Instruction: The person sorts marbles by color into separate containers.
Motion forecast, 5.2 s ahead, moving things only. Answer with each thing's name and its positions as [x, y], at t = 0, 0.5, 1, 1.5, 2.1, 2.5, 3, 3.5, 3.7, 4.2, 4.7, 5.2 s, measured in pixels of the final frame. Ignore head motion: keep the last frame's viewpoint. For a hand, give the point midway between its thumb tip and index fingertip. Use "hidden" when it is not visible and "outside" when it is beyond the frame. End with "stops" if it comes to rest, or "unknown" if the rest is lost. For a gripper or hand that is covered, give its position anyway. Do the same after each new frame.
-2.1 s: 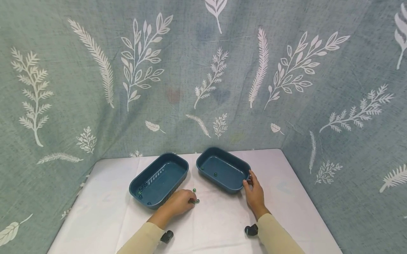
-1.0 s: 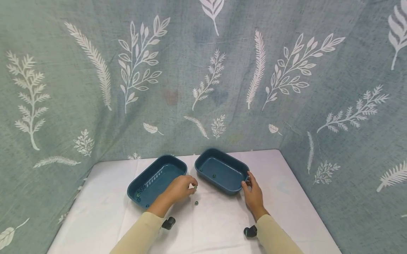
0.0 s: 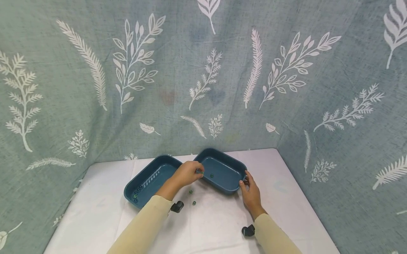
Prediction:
dark green glass marble: [201, 172] [206, 171] [208, 169] [212, 170] [216, 174] [216, 176] [216, 178] [216, 181] hidden hidden hidden hidden
left hand: [197, 174] [201, 172] [203, 171] [206, 171] [210, 174] [208, 176] [209, 176] [208, 176] [206, 178] [195, 186] [187, 191] [186, 191]

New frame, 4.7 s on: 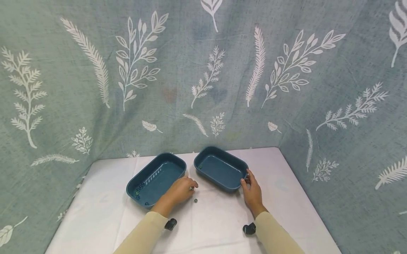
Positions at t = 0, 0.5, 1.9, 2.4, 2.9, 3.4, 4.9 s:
bright green glass marble: [192, 188] [192, 189] [196, 189] [200, 183] [205, 173] [209, 171] [214, 170]
left hand: [188, 189] [188, 189] [192, 190] [195, 183] [200, 174] [204, 172] [207, 171]

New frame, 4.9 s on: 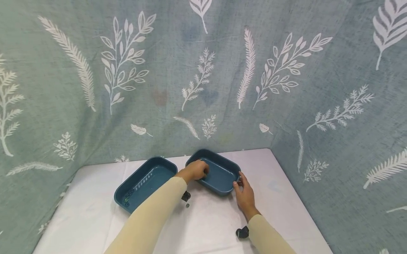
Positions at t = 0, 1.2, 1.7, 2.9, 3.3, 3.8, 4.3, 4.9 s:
left hand: [199, 174] [201, 175] [200, 174] [187, 197] [182, 204] [181, 208] [181, 206] [180, 205]

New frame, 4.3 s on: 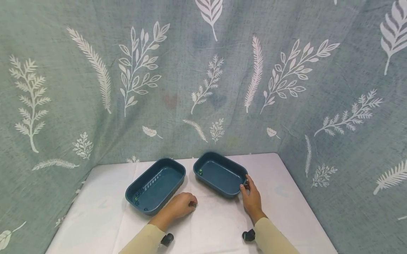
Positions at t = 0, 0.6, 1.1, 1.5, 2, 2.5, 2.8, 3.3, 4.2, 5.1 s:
green glass marble: [194, 205] [193, 203] [197, 200] [200, 189] [203, 184] [207, 178] [209, 176] [212, 175] [216, 175] [217, 179]
left hand: [188, 206] [188, 205] [190, 200] [193, 190] [197, 185] [201, 178] [203, 176] [207, 176] [210, 175] [209, 179]

